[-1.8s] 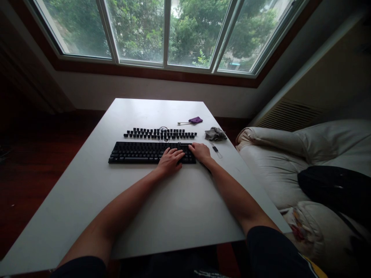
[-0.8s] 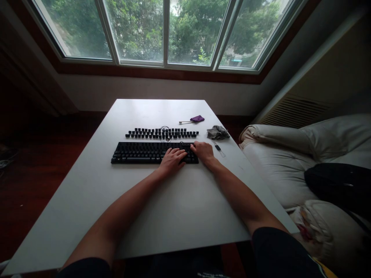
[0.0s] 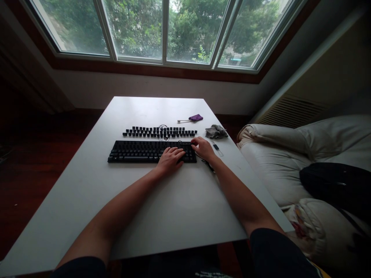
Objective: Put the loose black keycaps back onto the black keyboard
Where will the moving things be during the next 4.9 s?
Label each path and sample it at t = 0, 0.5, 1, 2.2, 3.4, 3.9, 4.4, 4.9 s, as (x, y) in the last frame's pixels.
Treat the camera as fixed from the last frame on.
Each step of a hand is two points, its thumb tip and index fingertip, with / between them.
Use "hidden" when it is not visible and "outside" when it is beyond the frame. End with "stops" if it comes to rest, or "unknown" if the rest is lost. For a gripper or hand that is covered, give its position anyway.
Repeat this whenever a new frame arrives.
right hand: (193, 146)/(192, 143) (194, 145)/(190, 143) (194, 145)/(192, 143) (197, 136)/(196, 140) (198, 146)/(193, 146) (199, 138)/(197, 136) (195, 136)/(194, 133) (194, 140)/(193, 138)

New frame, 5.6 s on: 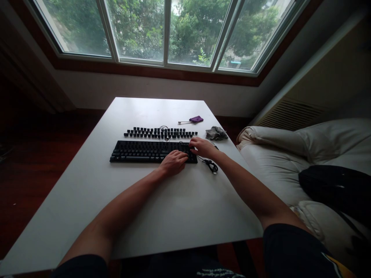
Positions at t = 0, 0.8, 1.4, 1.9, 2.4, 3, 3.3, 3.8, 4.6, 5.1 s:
black keycap: hidden hidden hidden hidden hidden hidden hidden (192, 134) (192, 135) (189, 147)
right hand: (192, 150)/(189, 148) (192, 149)/(191, 148) (191, 150)/(190, 149) (190, 149)/(188, 148) (190, 150)/(189, 149) (197, 137)/(199, 144) (188, 144)/(192, 150) (194, 137)/(193, 135) (193, 137)/(193, 135) (191, 148)/(190, 148)

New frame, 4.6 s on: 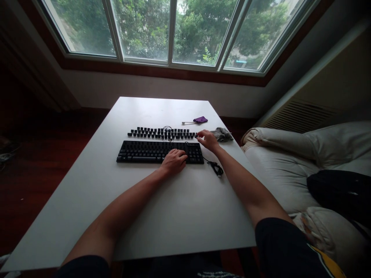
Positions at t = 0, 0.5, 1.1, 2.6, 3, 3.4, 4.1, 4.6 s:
black keycap: (196, 136) (194, 148) (193, 148) hidden hidden hidden hidden hidden
black keycap: hidden hidden hidden hidden hidden (194, 135) (192, 134) (192, 146)
right hand: (198, 138)/(197, 136) (195, 150)/(194, 149) (195, 150)/(194, 149) (195, 138)/(198, 144) (191, 138)/(194, 142) (196, 138)/(194, 136) (194, 136)/(193, 135) (194, 148)/(193, 146)

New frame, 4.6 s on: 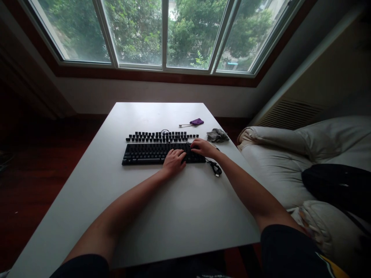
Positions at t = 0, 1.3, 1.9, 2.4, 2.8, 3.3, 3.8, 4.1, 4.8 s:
black keycap: hidden hidden hidden (187, 136) (187, 136) (187, 145) (187, 145) hidden hidden
left hand: (185, 162)/(187, 154) (178, 160)/(179, 150) stops
right hand: (192, 150)/(192, 149) (192, 144)/(193, 145) (188, 137)/(190, 142) (188, 140)/(186, 138) (189, 138)/(187, 136) (189, 148)/(188, 147) (188, 147)/(187, 147) (188, 149)/(187, 147) (183, 139)/(186, 144)

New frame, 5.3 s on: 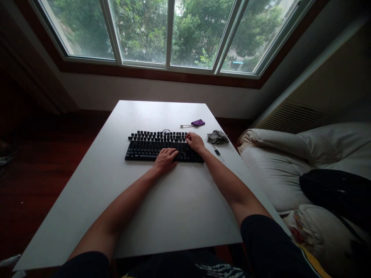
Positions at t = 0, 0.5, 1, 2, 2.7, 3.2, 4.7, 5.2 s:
black keycap: hidden (184, 138) (184, 138) (183, 147) (183, 147) hidden hidden hidden
right hand: (187, 139)/(187, 139) (185, 141)/(184, 139) (185, 141)/(184, 139) (185, 149)/(184, 149) (185, 150)/(185, 149) (183, 145)/(187, 148) (182, 139)/(184, 143) (184, 142)/(182, 139)

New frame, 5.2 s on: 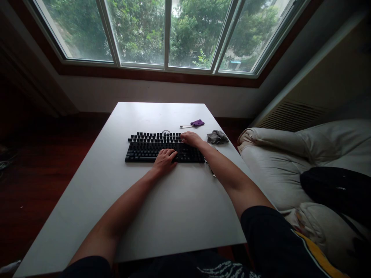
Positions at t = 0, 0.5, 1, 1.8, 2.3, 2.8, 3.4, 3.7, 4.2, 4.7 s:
black keycap: (181, 138) (180, 138) (180, 144) (179, 147) hidden hidden hidden hidden hidden hidden
black keycap: hidden hidden hidden hidden hidden hidden hidden (175, 138) (174, 138) (173, 145)
left hand: (176, 162)/(179, 153) (176, 162)/(179, 153) (175, 162)/(178, 153) (176, 162)/(178, 153) (175, 162)/(177, 152) (176, 162)/(178, 153) (172, 157)/(172, 150) (165, 152)/(166, 150) stops
right hand: (184, 142)/(182, 140) (183, 142)/(181, 140) (182, 146)/(180, 145) (182, 150)/(181, 149) (182, 151)/(181, 149) (179, 140)/(181, 144) (176, 139)/(176, 139) (177, 143)/(176, 140) (175, 139)/(174, 137) (175, 149)/(173, 145)

